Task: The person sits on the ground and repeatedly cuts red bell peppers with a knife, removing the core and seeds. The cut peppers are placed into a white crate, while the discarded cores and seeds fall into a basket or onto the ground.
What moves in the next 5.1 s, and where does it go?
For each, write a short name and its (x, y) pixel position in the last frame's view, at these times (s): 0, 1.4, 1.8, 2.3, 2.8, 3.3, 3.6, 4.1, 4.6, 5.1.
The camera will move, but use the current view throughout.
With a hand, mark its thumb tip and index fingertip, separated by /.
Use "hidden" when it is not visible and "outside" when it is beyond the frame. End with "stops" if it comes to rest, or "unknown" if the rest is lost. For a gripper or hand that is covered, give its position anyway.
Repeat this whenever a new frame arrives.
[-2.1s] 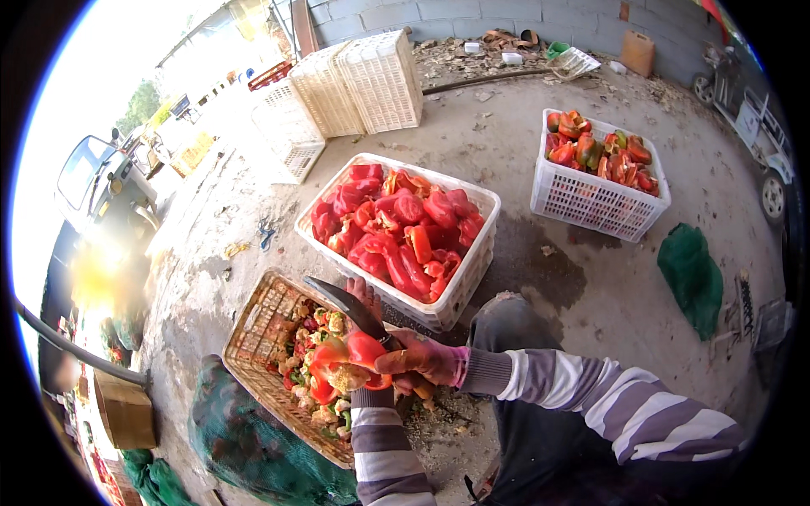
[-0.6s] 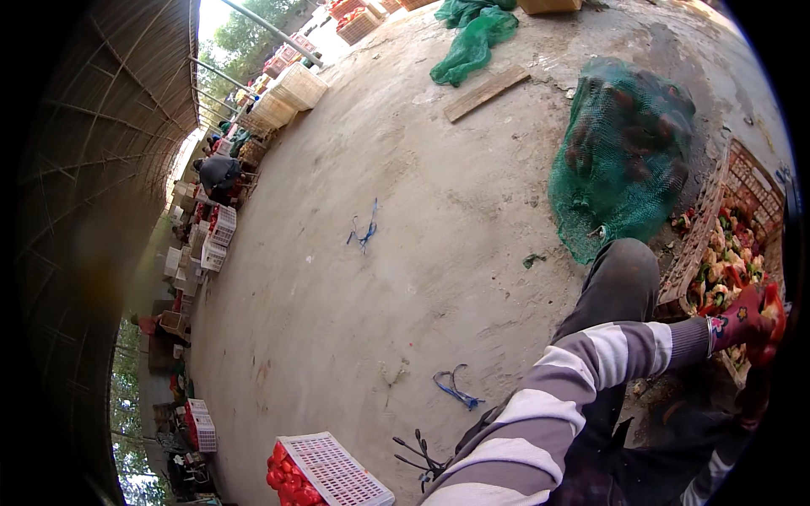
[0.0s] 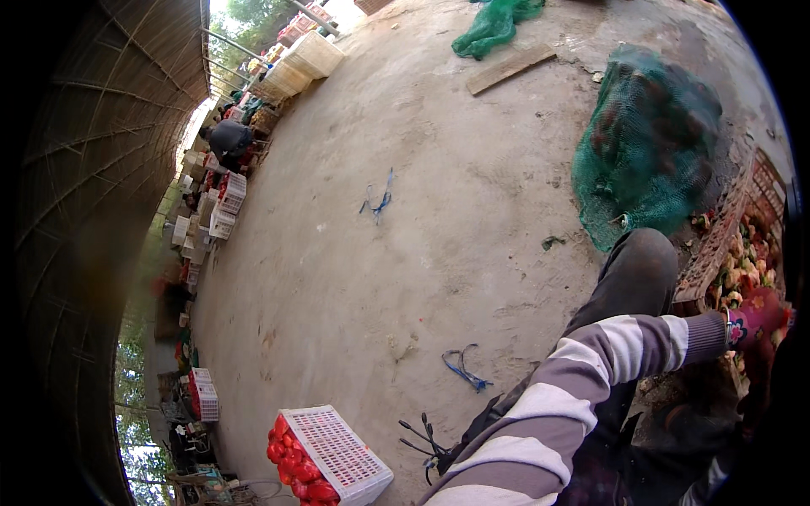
red bell pepper with green patch: (772, 323) hidden (773, 361) (768, 363) hidden (772, 346) (771, 352) (773, 306) (777, 313) (787, 280)
left hand: (771, 348)/(768, 331) (777, 297)/(794, 253) (763, 360)/(772, 342) (769, 352)/(763, 346) (767, 331)/(780, 295) (754, 365)/(762, 348) (755, 363)/(766, 342) (754, 313)/(765, 297) (759, 318)/(768, 304) (768, 264)/(770, 252)

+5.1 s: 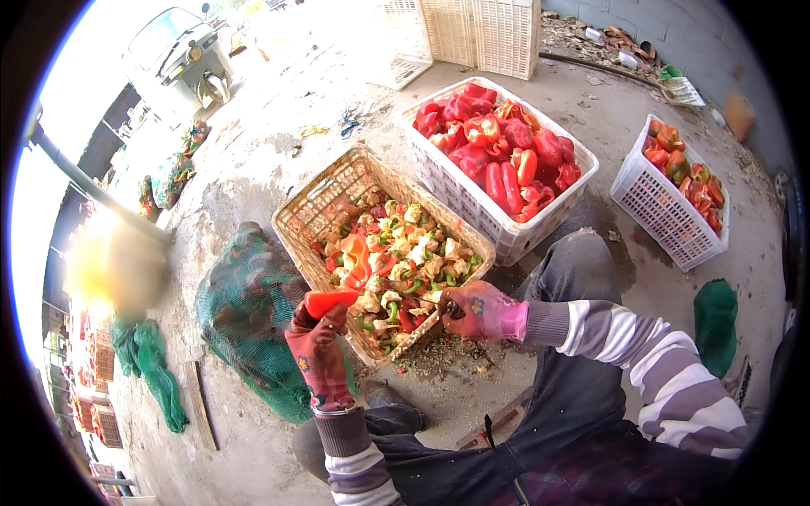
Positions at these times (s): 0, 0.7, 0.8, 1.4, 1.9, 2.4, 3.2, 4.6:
curved knife with wooden handle: (443, 305) (435, 245) (454, 228) (734, 169) (602, 189) (504, 238) hidden (463, 151)
red bell pepper with green patch: (357, 261) (405, 278) (422, 255) (720, 171) hidden hidden hidden hidden
red pepper slice: (329, 302) (389, 324) (375, 313) (374, 300) (421, 298) (433, 270) (446, 279) hidden
left hand: (332, 308)/(324, 299) (400, 337)/(393, 325) (376, 324)/(371, 311) (349, 306)/(372, 287) (410, 303)/(413, 277) (432, 302)/(430, 278) (392, 297)/(397, 288) (317, 315)/(329, 296)
right hand: (443, 318)/(444, 306) (419, 274)/(424, 285) (435, 256)/(441, 268) (710, 158)/(707, 172) (592, 216)/(581, 217) (484, 250)/(481, 241) (441, 281)/(449, 264) (471, 189)/(466, 166)

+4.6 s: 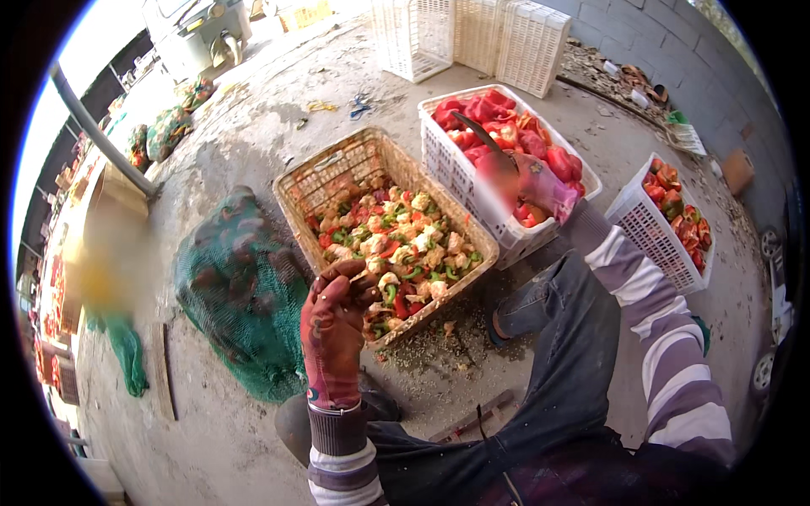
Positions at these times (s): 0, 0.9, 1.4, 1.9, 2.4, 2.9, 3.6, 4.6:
curved knife with wooden handle: (491, 147) (414, 261) (420, 294) (419, 301) (420, 296) (419, 298) (412, 320) (346, 349)
green mesh sack of peppers: (244, 291) (258, 314) (255, 307) (254, 309) (259, 312) (260, 313) (264, 317) (229, 293)
left hand: (328, 285)/(341, 266) (309, 359)/(308, 358) (301, 324)/(303, 325) (265, 333)/(262, 328) (285, 318)/(276, 319) (272, 314)/(265, 311) (311, 366)/(294, 355) (253, 369)/(231, 347)
right hand: (493, 184)/(490, 162) (432, 289)/(415, 270) (436, 307)/(418, 290) (425, 312)/(413, 288) (422, 311)/(416, 284) (418, 313)/(419, 286) (423, 325)/(407, 294) (377, 373)/(359, 358)

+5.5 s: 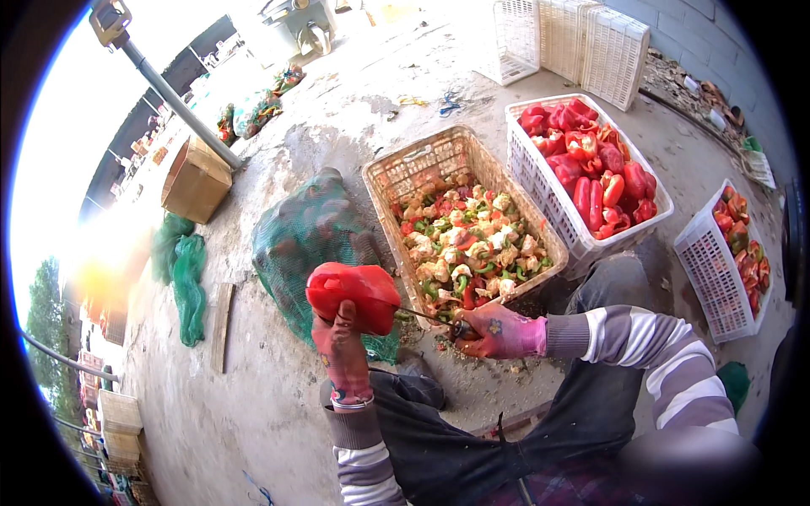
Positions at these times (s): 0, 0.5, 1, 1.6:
curved knife with wooden handle: (437, 321) (445, 256) (422, 284) (454, 237)
large red bell pepper: (353, 296) (394, 309) (438, 313) (444, 321)
left hand: (349, 303)/(332, 283) (402, 321)/(370, 293) (463, 334)/(423, 282) (419, 314)/(416, 292)
right hand: (459, 347)/(465, 332) (451, 310)/(442, 269) (447, 330)/(434, 285) (457, 270)/(461, 287)

